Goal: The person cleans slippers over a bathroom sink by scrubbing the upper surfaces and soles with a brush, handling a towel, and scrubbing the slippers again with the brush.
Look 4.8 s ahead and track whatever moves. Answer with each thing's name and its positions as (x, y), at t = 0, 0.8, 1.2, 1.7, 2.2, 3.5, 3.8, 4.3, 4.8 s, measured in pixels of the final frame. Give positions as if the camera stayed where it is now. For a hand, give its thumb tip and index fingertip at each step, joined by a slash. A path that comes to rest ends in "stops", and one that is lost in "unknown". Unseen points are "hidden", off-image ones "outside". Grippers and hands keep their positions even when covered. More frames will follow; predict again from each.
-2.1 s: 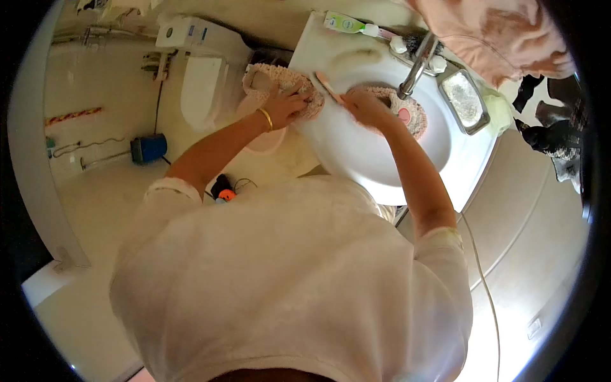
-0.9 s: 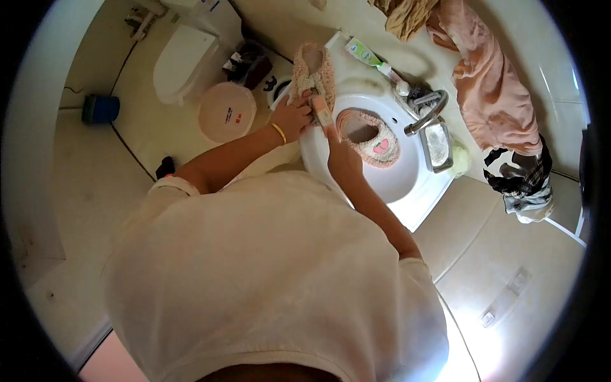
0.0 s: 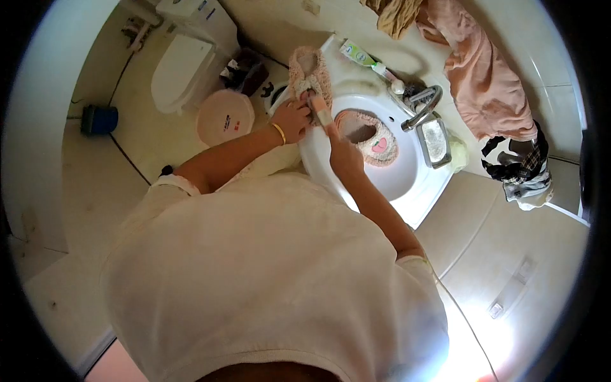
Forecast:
pink and white fuzzy slipper: (310, 83) (312, 89) (304, 98) stops
pink scrub brush: (325, 117) (442, 153) (441, 151) (358, 129) (327, 85) (322, 73) (309, 98) (321, 72) (333, 72)
left hand: (301, 129)/(309, 118) (306, 94)/(301, 75) (300, 97)/(291, 93) (293, 90)/(305, 90) (293, 89)/(308, 87) (289, 85)/(305, 80) (287, 88)/(303, 85) stops
right hand: (337, 143)/(333, 124) (445, 175)/(445, 171) (448, 168)/(448, 165) (364, 152)/(363, 144) (342, 107)/(339, 93) (335, 95)/(332, 76) (327, 125)/(323, 106) (335, 95)/(333, 82) (343, 100)/(342, 84)

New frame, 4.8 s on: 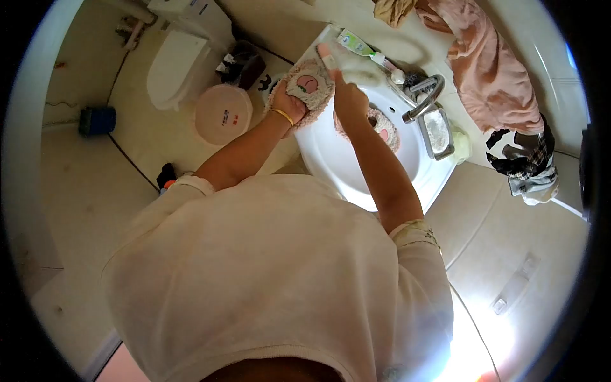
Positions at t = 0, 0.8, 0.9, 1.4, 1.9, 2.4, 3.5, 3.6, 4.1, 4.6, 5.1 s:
pink and white fuzzy slipper: (302, 93) (302, 91) (303, 91) (301, 92) (300, 91) (295, 77) (284, 98) (289, 93) (316, 119) (292, 110) (319, 89)
pink scrub brush: (329, 63) (331, 98) (338, 69) (322, 70) (327, 71) (338, 76) (320, 110) (322, 103) (366, 98) (308, 103) (378, 67)
left hand: (284, 81)/(300, 77) (290, 74)/(307, 74) (292, 75)/(309, 78) (286, 73)/(307, 70) (288, 80)/(302, 79) (305, 81)/(312, 76) (321, 107)/(325, 97) (329, 115)/(330, 102) (313, 90)/(348, 88) (289, 78)/(321, 80) (295, 66)/(326, 68)
right hand: (342, 91)/(340, 75) (343, 128)/(341, 108) (348, 97)/(347, 81) (335, 97)/(332, 78) (336, 88)/(337, 83) (345, 106)/(345, 93) (334, 146)/(332, 124) (340, 146)/(338, 124) (370, 132)/(369, 109) (339, 142)/(330, 113) (381, 100)/(378, 81)

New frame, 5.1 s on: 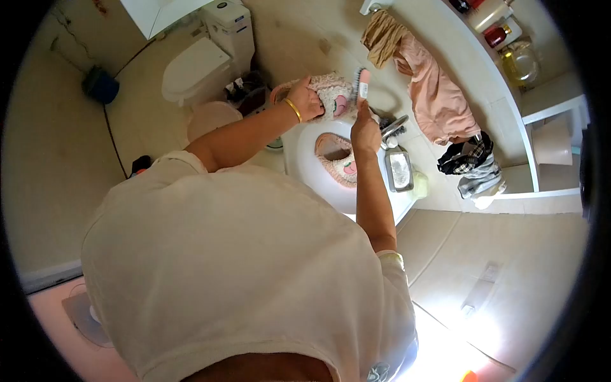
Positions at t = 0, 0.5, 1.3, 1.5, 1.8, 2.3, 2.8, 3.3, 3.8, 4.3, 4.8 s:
pink and white fuzzy slipper: (320, 97) (311, 114) (302, 133) (302, 129) (305, 129) (293, 141) (293, 142) (292, 137) (298, 138) stops
pink scrub brush: (362, 93) (350, 113) (313, 135) (307, 104) (340, 131) (325, 144) (324, 146) (316, 153) (298, 159) (306, 159) (321, 146)
left hand: (310, 77)/(328, 86) (314, 109)/(318, 110) (303, 137)/(303, 130) (307, 137)/(304, 134) (310, 114)/(312, 121) (304, 123)/(307, 131) (300, 129)/(309, 136) (299, 127)/(308, 135) (298, 124)/(308, 134) (304, 126)/(310, 136) (305, 133)/(309, 136)
right hand: (360, 115)/(360, 103) (353, 135)/(354, 128) (327, 159)/(322, 146) (318, 126)/(317, 112) (343, 152)/(344, 143) (317, 159)/(320, 156) (313, 161)/(317, 160) (304, 173)/(310, 166) (291, 187)/(300, 170) (300, 183)/(308, 171) (317, 168)/(320, 162)

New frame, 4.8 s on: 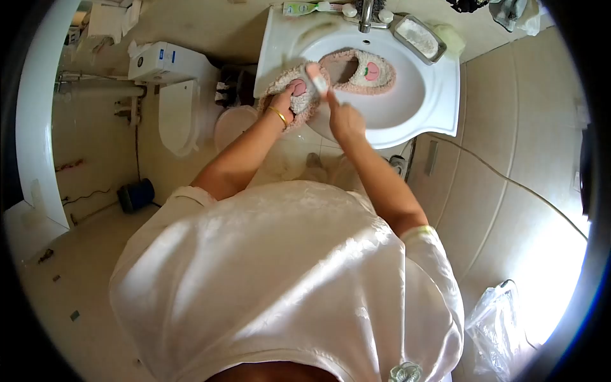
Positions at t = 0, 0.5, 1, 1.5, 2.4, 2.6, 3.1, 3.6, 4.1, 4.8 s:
pink and white fuzzy slipper: (294, 94) (294, 92) (295, 91) (293, 92) (272, 75) (286, 71) (291, 68) (295, 71) (307, 79) (297, 76)
pink scrub brush: (320, 83) (320, 63) (322, 54) (326, 56) (304, 68) (329, 45) (333, 43) (333, 60) (292, 52) (308, 61)
left hand: (296, 83)/(303, 82) (294, 82)/(301, 82) (293, 80)/(302, 79) (288, 85)/(295, 88) (300, 76)/(296, 78) (313, 68)/(310, 63) (318, 73)/(313, 73) (323, 87)/(317, 80) (340, 100)/(334, 87) (321, 93)/(321, 80)
right hand: (334, 107)/(334, 97) (335, 86)/(332, 75) (337, 81)/(331, 65) (341, 74)/(342, 73) (325, 91)/(317, 78) (341, 61)/(338, 53) (355, 68)/(345, 52) (365, 82)/(349, 65) (335, 69)/(309, 52) (346, 83)/(328, 67)

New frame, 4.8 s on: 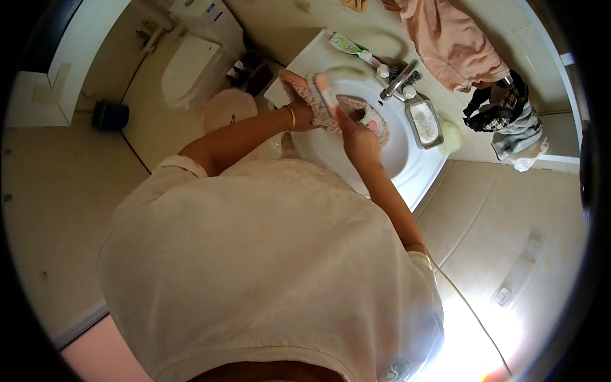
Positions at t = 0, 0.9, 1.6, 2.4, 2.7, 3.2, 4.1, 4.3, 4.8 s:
pink and white fuzzy slipper: (310, 100) (315, 116) (320, 118) (322, 116) (332, 112) (353, 117) (347, 125) (344, 137) (342, 140)
pink scrub brush: (327, 96) (312, 73) (319, 86) (324, 89) (358, 73) (365, 90) (390, 133) (379, 137) (351, 160)
left hand: (321, 125)/(327, 114) (312, 107)/(310, 89) (319, 107)/(318, 91) (324, 110)/(324, 101) (337, 113)/(336, 102) (350, 128)/(362, 119) (335, 145)/(337, 142) (328, 159)/(334, 150) (333, 137)/(333, 122)
right hand: (346, 130)/(340, 110) (329, 104)/(322, 86) (336, 115)/(331, 94) (340, 121)/(336, 98) (365, 100)/(367, 89) (381, 121)/(375, 104) (393, 154)/(396, 144) (389, 165)/(386, 151) (368, 180)/(362, 174)

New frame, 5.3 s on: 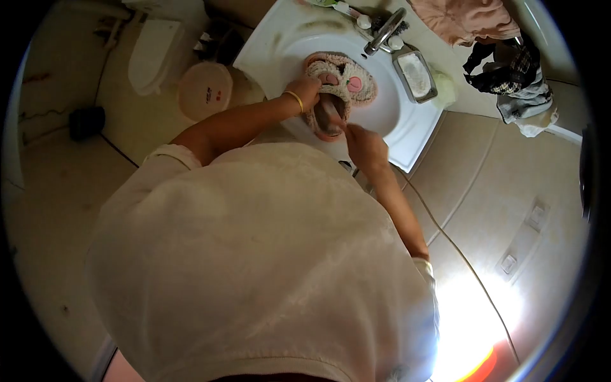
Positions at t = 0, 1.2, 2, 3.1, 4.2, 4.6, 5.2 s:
pink and white fuzzy slipper: (327, 99) (335, 95) (275, 47) (279, 46) (277, 44) (279, 44) (277, 39)
pink scrub brush: (335, 117) (351, 88) (294, 49) (284, 45) (293, 59) (285, 46) (326, 80)
left hand: (316, 95)/(316, 85) (331, 92)/(326, 90) (267, 50)/(265, 28) (270, 58)/(268, 42) (268, 57)/(269, 38) (267, 60)/(270, 39) (291, 61)/(292, 42)
right hand: (350, 135)/(350, 131) (355, 115)/(356, 103) (309, 85)/(311, 69) (303, 82)/(300, 61) (311, 91)/(307, 72) (303, 79)/(301, 59) (335, 114)/(339, 98)

